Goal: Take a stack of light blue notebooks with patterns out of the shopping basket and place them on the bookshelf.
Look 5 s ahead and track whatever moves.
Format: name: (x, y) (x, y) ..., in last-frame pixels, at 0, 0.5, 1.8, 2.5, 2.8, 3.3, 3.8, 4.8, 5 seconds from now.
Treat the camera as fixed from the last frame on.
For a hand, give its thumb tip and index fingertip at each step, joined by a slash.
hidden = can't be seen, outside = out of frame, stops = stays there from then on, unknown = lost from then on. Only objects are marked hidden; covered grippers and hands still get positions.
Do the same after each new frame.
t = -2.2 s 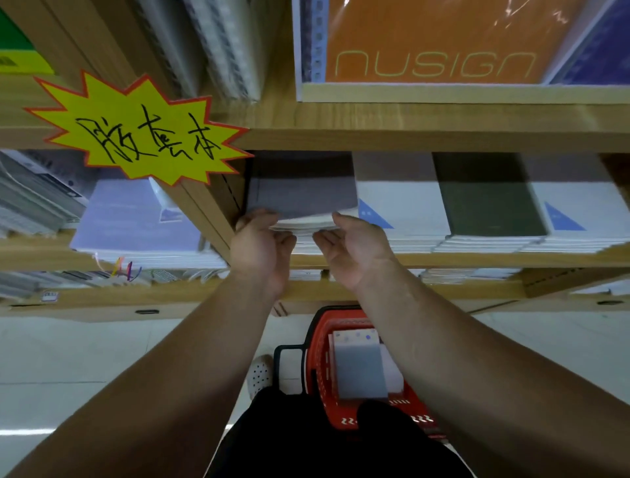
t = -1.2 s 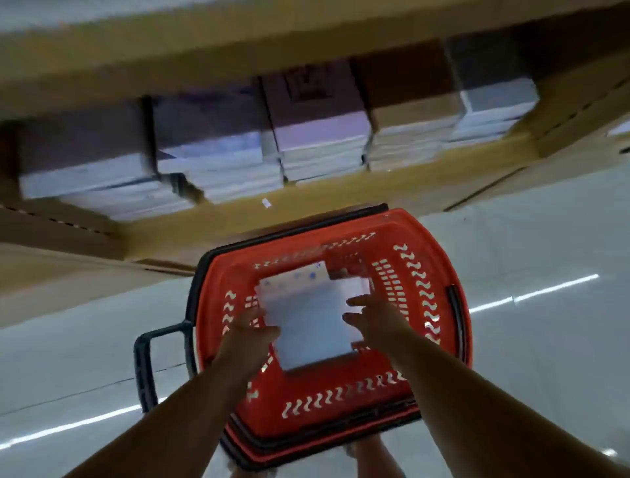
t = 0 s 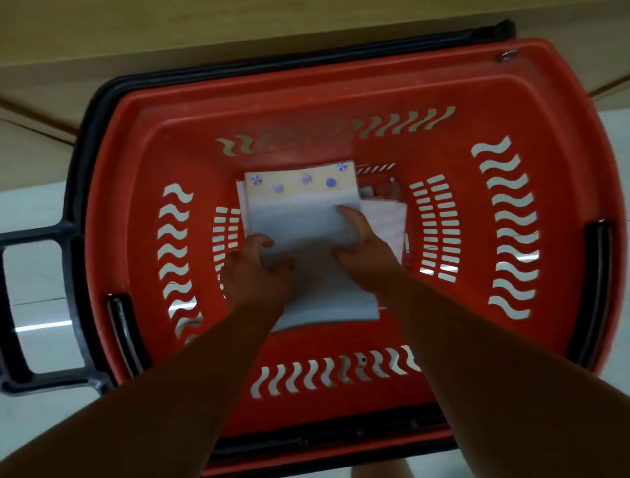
light blue notebook stack: (310, 246) (353, 251) (333, 255) (325, 243) (329, 242) (332, 239) (348, 289) hidden hidden
left hand: (291, 257)/(274, 236) (326, 265)/(309, 248) (317, 268)/(310, 283) (336, 271)/(317, 274) (338, 272)/(319, 270) (331, 267)/(306, 262) (325, 337)/(235, 316) unknown
right hand: (329, 247)/(336, 203) (373, 236)/(384, 172) (354, 228)/(306, 183) (340, 218)/(298, 173) (344, 220)/(299, 179) (343, 225)/(303, 197) (391, 258)/(327, 206) unknown

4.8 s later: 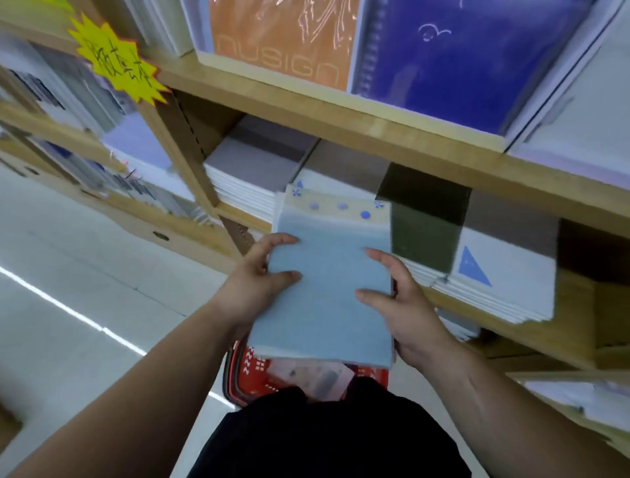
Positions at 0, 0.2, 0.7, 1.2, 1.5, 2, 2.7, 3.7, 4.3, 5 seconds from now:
light blue notebook stack: (328, 278) (336, 222) (339, 204) (335, 185) (336, 186) (327, 178) (364, 193) (458, 232) (501, 255) (504, 253)
white notebook with yellow-green stripe: hidden hidden hidden hidden hidden hidden hidden (391, 211) (409, 220) (414, 224)
left hand: (296, 277)/(296, 246) (293, 219)/(297, 179) (290, 222)/(280, 200) (295, 198)/(287, 173) (301, 216)/(295, 177) (289, 202)/(286, 176) (334, 229)/(327, 189) (386, 251)/(393, 222) (460, 291)/(466, 243) (304, 340)/(303, 325)
right hand: (355, 294)/(363, 255) (358, 237)/(377, 208) (352, 224)/(378, 204) (352, 199)/(372, 188) (332, 231)/(362, 194) (330, 218)/(355, 191) (393, 215)/(397, 197) (502, 260)/(513, 238) (533, 279)/(551, 264) (348, 334)/(354, 321)

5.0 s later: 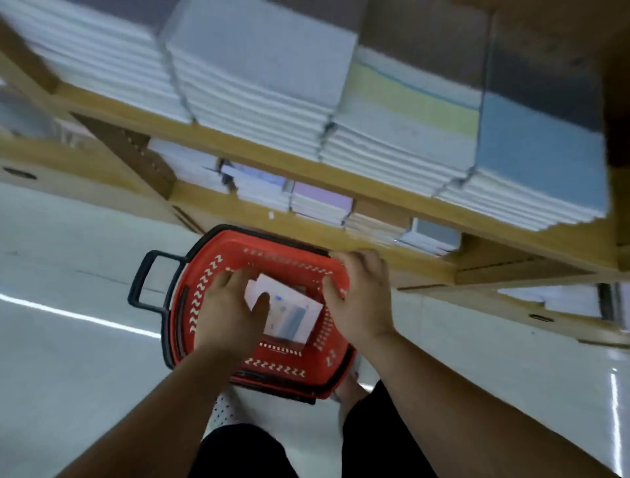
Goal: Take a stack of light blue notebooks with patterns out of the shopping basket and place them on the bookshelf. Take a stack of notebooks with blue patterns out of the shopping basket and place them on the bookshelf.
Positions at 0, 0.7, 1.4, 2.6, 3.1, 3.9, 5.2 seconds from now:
notebook stack with blue beach pattern: (286, 311) (277, 308) (260, 308) (268, 307) (253, 313) (262, 237) (556, 155)
left hand: (264, 293)/(259, 273) (262, 313)/(246, 321) (254, 317)/(234, 325) (250, 308)/(222, 299) (220, 308)/(174, 278) (142, 164)/outside (524, 146)/(526, 59)
right hand: (326, 277)/(331, 257) (278, 305)/(276, 292) (272, 293)/(263, 290) (269, 294)/(264, 273) (268, 298)/(261, 260) (358, 200)/(366, 97) (619, 206)/outside

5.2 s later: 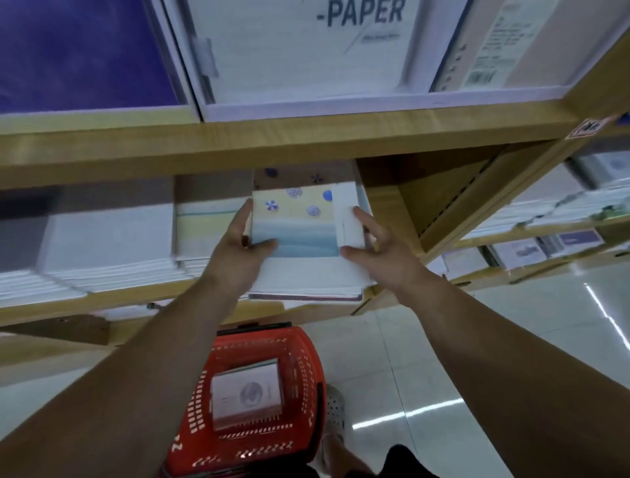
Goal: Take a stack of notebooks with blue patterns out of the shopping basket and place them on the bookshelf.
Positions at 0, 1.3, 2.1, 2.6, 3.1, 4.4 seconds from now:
notebook stack with blue beach pattern: (305, 229) (323, 190) (309, 197) (222, 206) stops
left hand: (274, 240)/(253, 196) (296, 246)/(276, 190) (287, 224)/(260, 185) (197, 234)/(181, 195) (207, 251)/(182, 205) (301, 256)/(285, 200)
right hand: (340, 246)/(352, 207) (348, 241)/(367, 180) (330, 229)/(347, 187) (237, 235)/(274, 184) (241, 246)/(254, 190) (315, 235)/(341, 182)

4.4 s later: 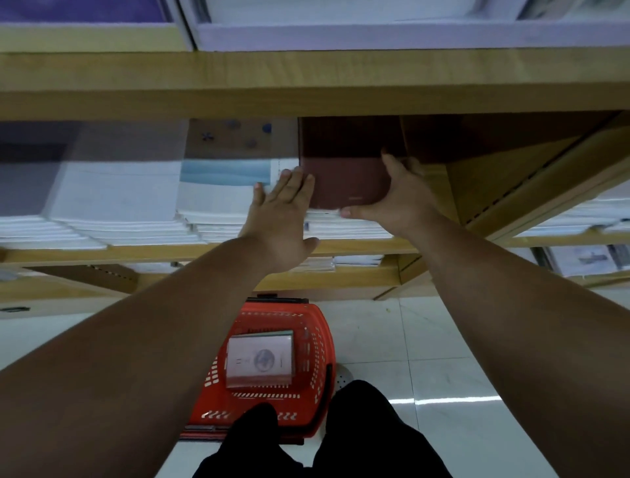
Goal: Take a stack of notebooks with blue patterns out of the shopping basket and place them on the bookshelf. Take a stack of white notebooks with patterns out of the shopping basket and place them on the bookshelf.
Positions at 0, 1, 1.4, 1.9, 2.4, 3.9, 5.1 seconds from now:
white notebook stack with moon pattern: (260, 360) (260, 360) (254, 359) (258, 359) (260, 363) (48, 278) (97, 162)
green notebook: hidden hidden hidden hidden hidden (25, 408) (79, 215)
left hand: (319, 235)/(308, 170) (230, 377)/(224, 380) (250, 359)/(234, 376) (254, 362)/(239, 370) (245, 372)/(229, 373) outside (77, 221)/(51, 164)
right hand: (337, 214)/(377, 155) (252, 361)/(251, 346) (262, 351)/(255, 340) (259, 351)/(248, 339) (258, 349)/(249, 337) (97, 288)/(82, 239) (122, 204)/(159, 167)

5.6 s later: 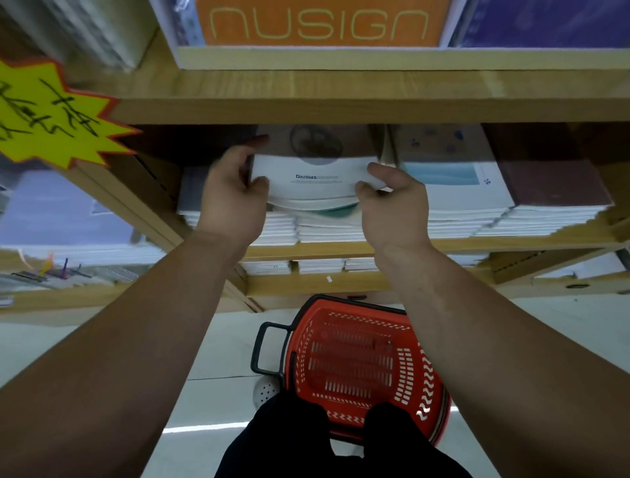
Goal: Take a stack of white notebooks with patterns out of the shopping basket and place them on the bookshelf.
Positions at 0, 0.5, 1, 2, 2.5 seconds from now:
white notebook stack with moon pattern: (315, 166) (256, 169) (237, 161) stops
green notebook: (333, 210) (346, 166) (339, 157) (350, 157) (356, 160)
left hand: (263, 181)/(269, 146) (218, 210)/(222, 186) (283, 204)/(300, 179) (313, 202)/(311, 161) (323, 215)/(314, 163)
right hand: (359, 183)/(367, 167) (349, 201)/(370, 181) (345, 211)/(333, 184) (350, 204)/(350, 171) (373, 229)/(400, 168)

